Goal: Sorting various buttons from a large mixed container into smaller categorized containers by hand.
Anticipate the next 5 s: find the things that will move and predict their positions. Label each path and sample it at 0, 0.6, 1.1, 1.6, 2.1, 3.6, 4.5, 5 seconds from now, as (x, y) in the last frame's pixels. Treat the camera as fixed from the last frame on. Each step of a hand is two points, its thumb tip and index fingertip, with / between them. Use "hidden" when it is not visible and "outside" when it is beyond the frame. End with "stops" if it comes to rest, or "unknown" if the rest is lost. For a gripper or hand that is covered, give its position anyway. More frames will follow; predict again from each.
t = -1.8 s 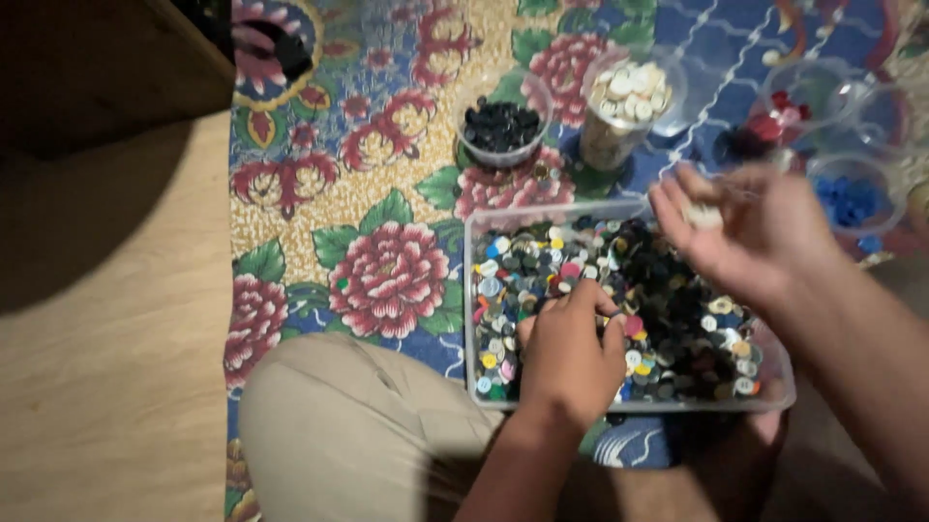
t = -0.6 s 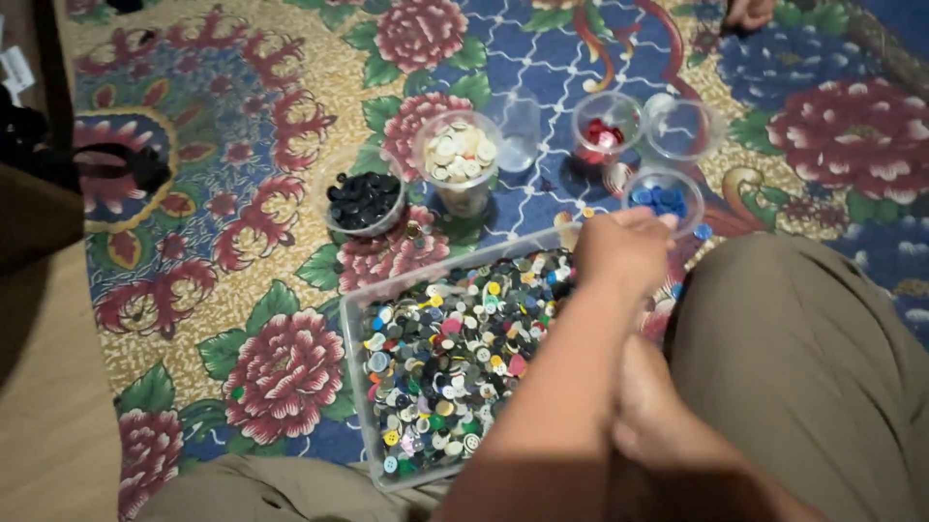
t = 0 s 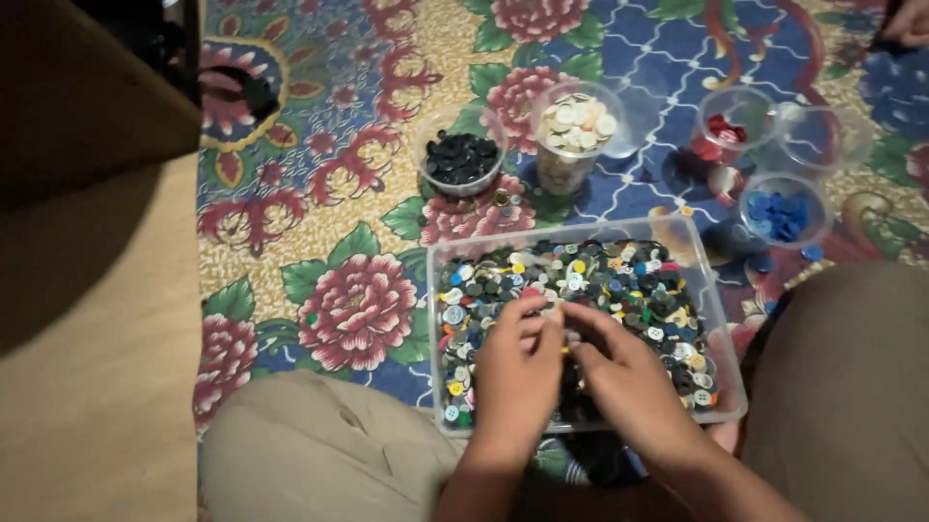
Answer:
left hand: (556, 324)/(550, 304) (592, 285)/(519, 254) (548, 272)/(525, 253) (556, 359)/(566, 318) (555, 391)/(554, 404) (604, 269)/(613, 257) (587, 289)/(593, 300) (601, 287)/(605, 280)
right hand: (581, 354)/(563, 310) (600, 324)/(585, 281) (648, 281)/(642, 242) (629, 327)/(614, 309) (684, 410)/(617, 410) (658, 335)/(671, 339) (666, 264)/(669, 257) (700, 272)/(683, 270)

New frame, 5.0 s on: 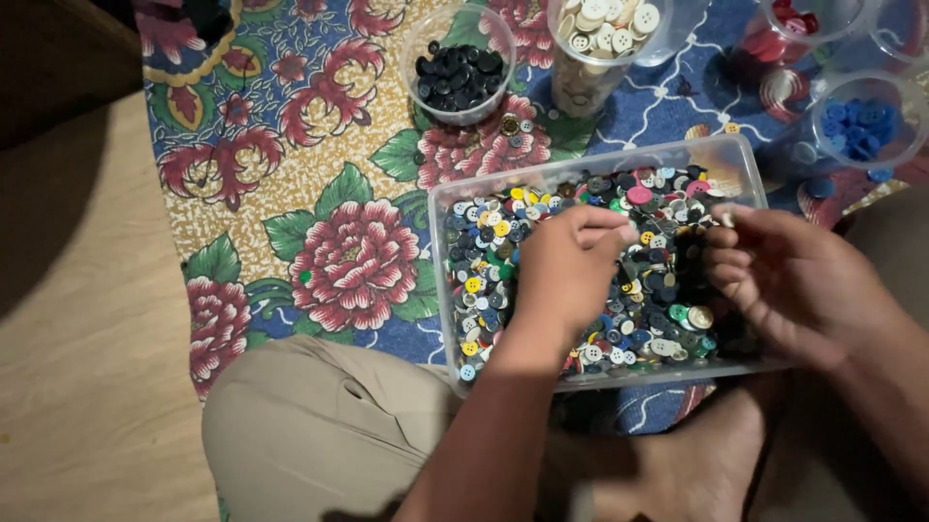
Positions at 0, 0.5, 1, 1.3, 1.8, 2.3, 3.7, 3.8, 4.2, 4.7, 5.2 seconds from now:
small bunch of cream buttons: (724, 219) (714, 280) hidden hidden hidden hidden hidden hidden (626, 293) (624, 348) (631, 318)
left hand: (623, 240)/(626, 230) (679, 247)/(688, 233) (651, 220)/(660, 221) (628, 255)/(637, 249) (618, 326)/(632, 335) (600, 311)/(605, 309) (508, 346)/(513, 340) (510, 348)/(513, 342) (517, 346)/(525, 335) (593, 355)/(600, 343) (590, 335)/(595, 322)
right hand: (745, 214)/(723, 211) (735, 227)/(689, 245) (733, 216)/(738, 213) (714, 225)/(729, 239) (705, 257)/(719, 270) (750, 282)/(720, 266) (577, 356)/(564, 340) (574, 352)/(560, 341) (630, 294)/(638, 334) (625, 319)/(586, 323) (649, 276)/(636, 278)

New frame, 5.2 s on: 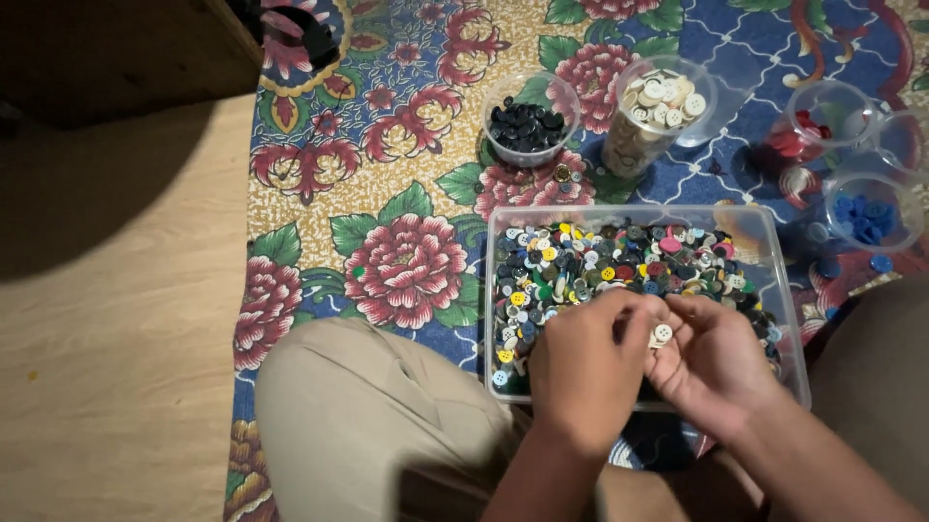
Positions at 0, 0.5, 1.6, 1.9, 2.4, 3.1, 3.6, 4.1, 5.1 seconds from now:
small bunch of cream buttons: (660, 335) (689, 124) hidden hidden hidden hidden hidden hidden hidden
left hand: (644, 316)/(645, 312) (594, 321)/(581, 287) (539, 308)/(577, 275) (562, 362)/(561, 321) (599, 323)/(583, 279) (604, 281)/(611, 252) (633, 273)/(647, 242) (633, 282)/(635, 277) (609, 306)/(621, 302)
right hand: (679, 301)/(669, 301) (766, 84)/(691, 98) (658, 333)/(620, 300) (692, 397)/(717, 383) (654, 330)/(674, 297) (692, 326)/(668, 307) (698, 278)/(700, 269) (759, 277)/(742, 260) (727, 309)/(722, 304)

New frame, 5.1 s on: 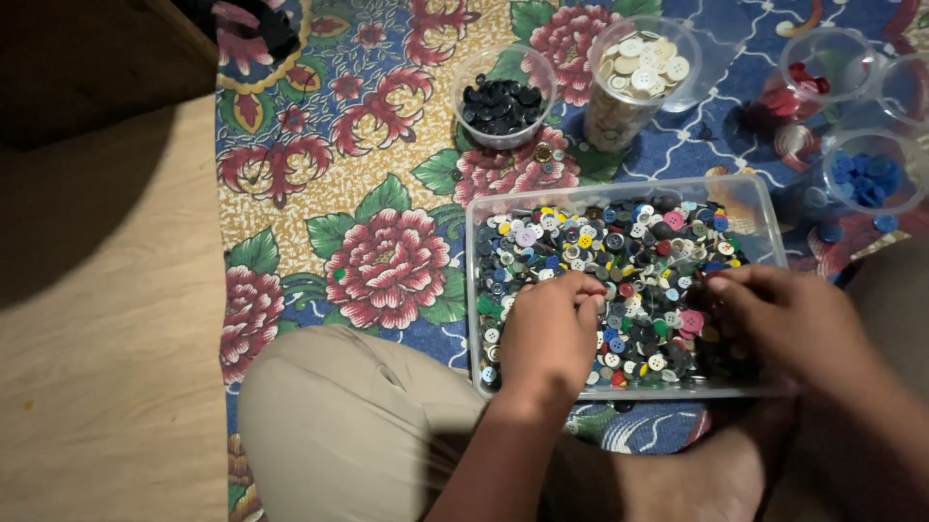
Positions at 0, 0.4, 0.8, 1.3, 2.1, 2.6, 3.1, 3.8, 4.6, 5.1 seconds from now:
left hand: (589, 303)/(602, 296) (692, 314)/(694, 290) (637, 340)/(641, 339) (600, 351)/(612, 336) (612, 351)/(607, 335) (607, 350)/(606, 340) (605, 350)/(606, 335) (573, 387)/(583, 392) (559, 372)/(546, 323) (598, 350)/(564, 323)
right hand: (721, 292)/(716, 286) (809, 275)/(774, 247) (873, 244)/(873, 267) (713, 314)/(717, 306) (814, 205)/(774, 186) outside/(896, 30) (697, 263)/(718, 226) (677, 357)/(645, 369) (662, 362)/(661, 346) (603, 332)/(602, 344)

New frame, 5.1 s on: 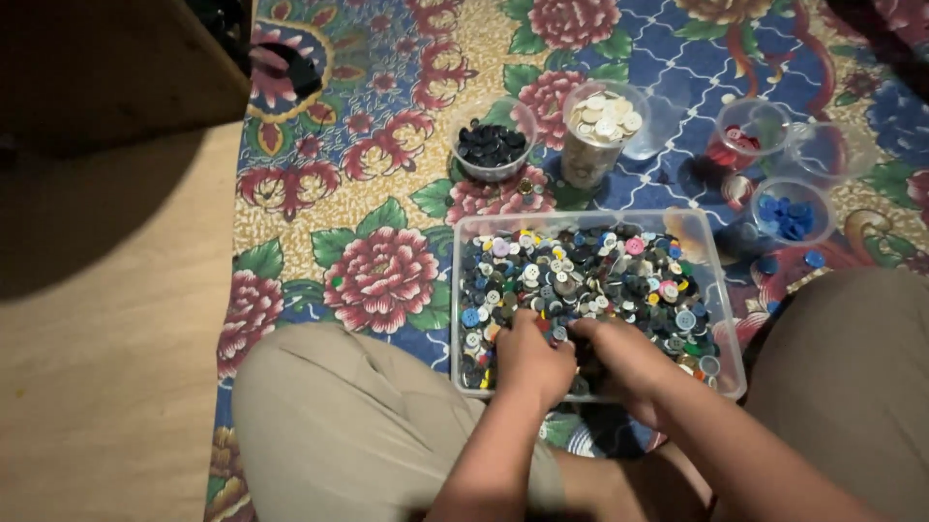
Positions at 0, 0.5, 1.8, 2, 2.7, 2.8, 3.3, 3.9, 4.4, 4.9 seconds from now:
left hand: (565, 343)/(537, 323) (553, 285)/(515, 268) (525, 361)/(534, 341) (515, 350)/(519, 317) (497, 307)/(507, 303) (491, 306)/(503, 304) (518, 307)/(520, 310) (529, 317)/(533, 303) (529, 331)/(539, 316) (539, 345)/(542, 348)
right hand: (568, 323)/(569, 339) (585, 277)/(606, 267) (608, 332)/(602, 322) (573, 320)/(565, 306) (519, 310)/(517, 298) (529, 313)/(530, 306) (611, 290)/(600, 285) (654, 270)/(651, 302) (598, 347)/(594, 345) (613, 375)/(617, 378)

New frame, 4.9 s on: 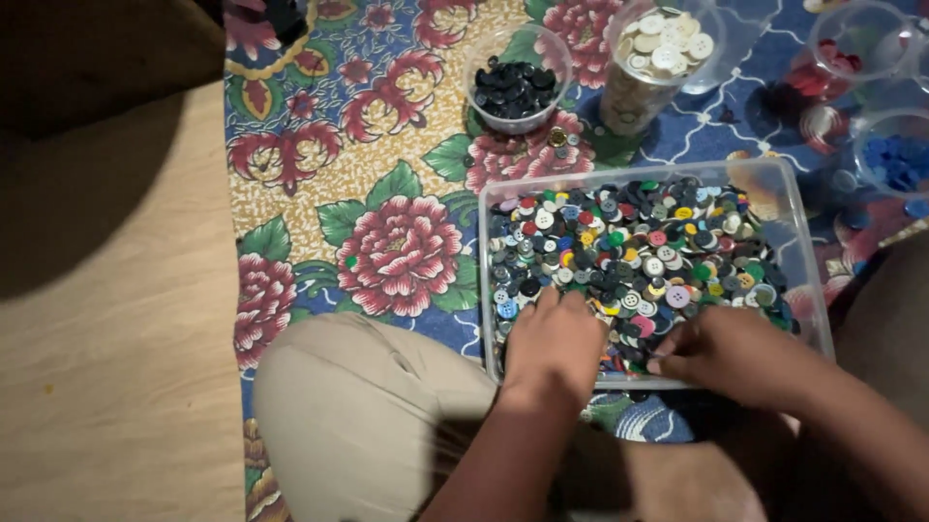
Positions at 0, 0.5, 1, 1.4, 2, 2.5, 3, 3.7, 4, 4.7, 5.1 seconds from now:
left hand: (575, 340)/(579, 341) (566, 344)/(571, 338) (576, 344)/(579, 345) (577, 348)/(576, 330) (563, 283)/(572, 267) (591, 284)/(582, 271) (637, 253)/(631, 241) (664, 333)/(650, 291) (604, 335)/(609, 302) (575, 358)/(583, 326) (571, 352)/(573, 329)
right hand: (664, 372)/(669, 370) (646, 293)/(662, 261) (638, 250)/(646, 232) (634, 336)/(624, 322) (743, 240)/(701, 250) (884, 87)/(851, 61) outside (706, 306)/(744, 265) (674, 345)/(690, 287) (730, 317)/(728, 333) (845, 259)/(783, 228)

